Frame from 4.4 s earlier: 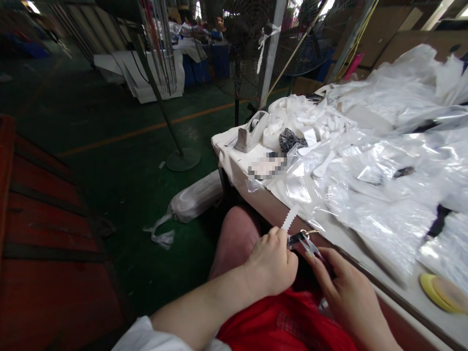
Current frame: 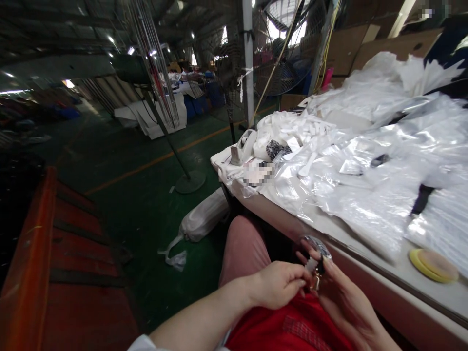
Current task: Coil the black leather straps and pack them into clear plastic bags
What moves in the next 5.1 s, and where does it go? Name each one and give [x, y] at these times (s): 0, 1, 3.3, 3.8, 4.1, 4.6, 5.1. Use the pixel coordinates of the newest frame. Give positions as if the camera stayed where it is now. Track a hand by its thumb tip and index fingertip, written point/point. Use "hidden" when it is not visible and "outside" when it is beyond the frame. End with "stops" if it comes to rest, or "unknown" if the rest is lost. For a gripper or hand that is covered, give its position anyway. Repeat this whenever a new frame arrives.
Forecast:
black leather strap in clear sleeve: [316, 248] [255, 230] [265, 215] [291, 246] [253, 213] [307, 265] [274, 246]
white serrated plastic tie: [312, 264] [331, 289] hidden hidden hidden hidden hidden
left hand: [306, 286]/[322, 298] [255, 223]/[256, 231] [278, 220]/[283, 211] [285, 226]/[306, 280] [266, 223]/[270, 208] [299, 254]/[312, 301] [256, 204]/[289, 214]

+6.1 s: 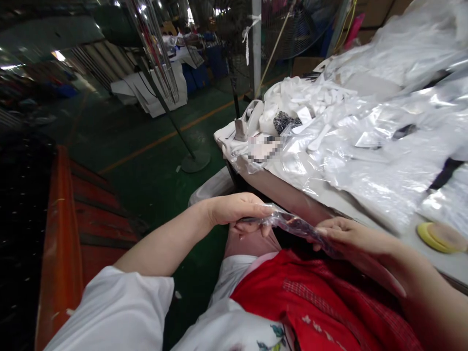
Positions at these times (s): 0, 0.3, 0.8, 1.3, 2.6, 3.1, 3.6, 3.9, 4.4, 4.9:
black leather strap in clear sleeve: [289, 223] [287, 197] [291, 195] [299, 189] [292, 211] [281, 196] [294, 201] [300, 230] [288, 249] [286, 245]
white serrated plastic tie: [380, 271] [363, 264] [356, 278] [329, 234] [342, 243] [325, 248] [338, 232] [347, 241] [345, 263] [343, 283]
left hand: [278, 208]/[265, 239] [268, 174]/[275, 204] [270, 153]/[284, 163] [280, 178]/[289, 198] [278, 168]/[297, 184] [249, 165]/[264, 169] [300, 202]/[300, 213] [317, 248]/[294, 247] [284, 226]/[283, 251] [294, 233]/[291, 244]
right hand: [318, 231]/[316, 251] [313, 238]/[303, 230] [297, 230]/[291, 246] [306, 226]/[301, 248] [315, 230]/[306, 250] [302, 237]/[293, 248] [310, 219]/[303, 233] [327, 249]/[321, 252] [302, 248]/[291, 236] [295, 239]/[297, 246]

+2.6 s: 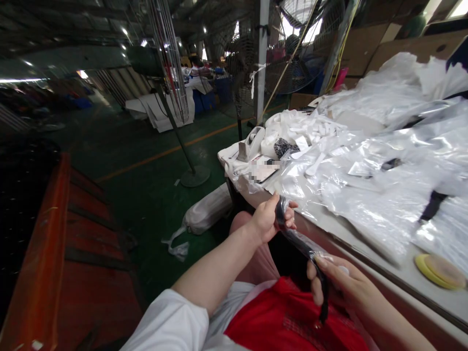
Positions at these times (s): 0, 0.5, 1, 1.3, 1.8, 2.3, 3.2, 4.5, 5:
black leather strap in clear sleeve: [292, 234] [281, 218] [294, 224] [300, 255] [288, 276] [285, 270] [294, 263] [298, 290] [298, 294]
white serrated plastic tie: [341, 270] [326, 275] [338, 258] [347, 269] [346, 293] [346, 317] hidden [354, 312] [361, 293]
left hand: [278, 190]/[297, 207] [251, 185]/[266, 191] [299, 225]/[299, 236] [318, 275]/[294, 274] [284, 249]/[283, 277] [293, 257]/[291, 270] [297, 240]/[293, 255] [305, 260]/[304, 269] [302, 262]/[302, 270]
right hand: [315, 254]/[307, 276] [302, 262]/[293, 275] [309, 243]/[303, 258] [327, 277]/[322, 280] [302, 275]/[291, 260] [295, 264]/[297, 273] [294, 264]/[296, 267] [325, 282]/[316, 267] [365, 280]/[342, 277]

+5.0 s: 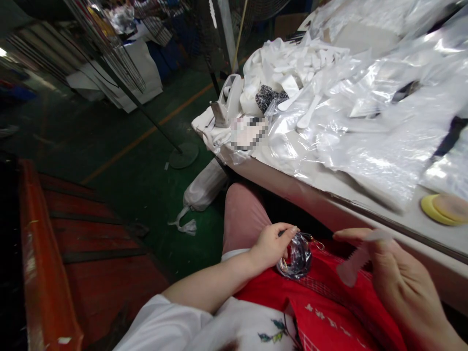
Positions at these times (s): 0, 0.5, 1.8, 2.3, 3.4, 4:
black leather strap in clear sleeve: [295, 256] [295, 257] [290, 263] [294, 270] [295, 272] [297, 275]
white serrated plastic tie: [361, 253] [326, 259] [300, 239] [301, 240] [307, 238] [304, 236]
left hand: [297, 228]/[299, 233] [295, 230]/[302, 234] [292, 232]/[300, 240] [303, 240]/[299, 250] stops
right hand: [367, 242]/[340, 238] [332, 256]/[319, 243] [303, 242]/[291, 229] [301, 231]/[305, 241] [310, 226]/[308, 243] [308, 250]/[304, 251]

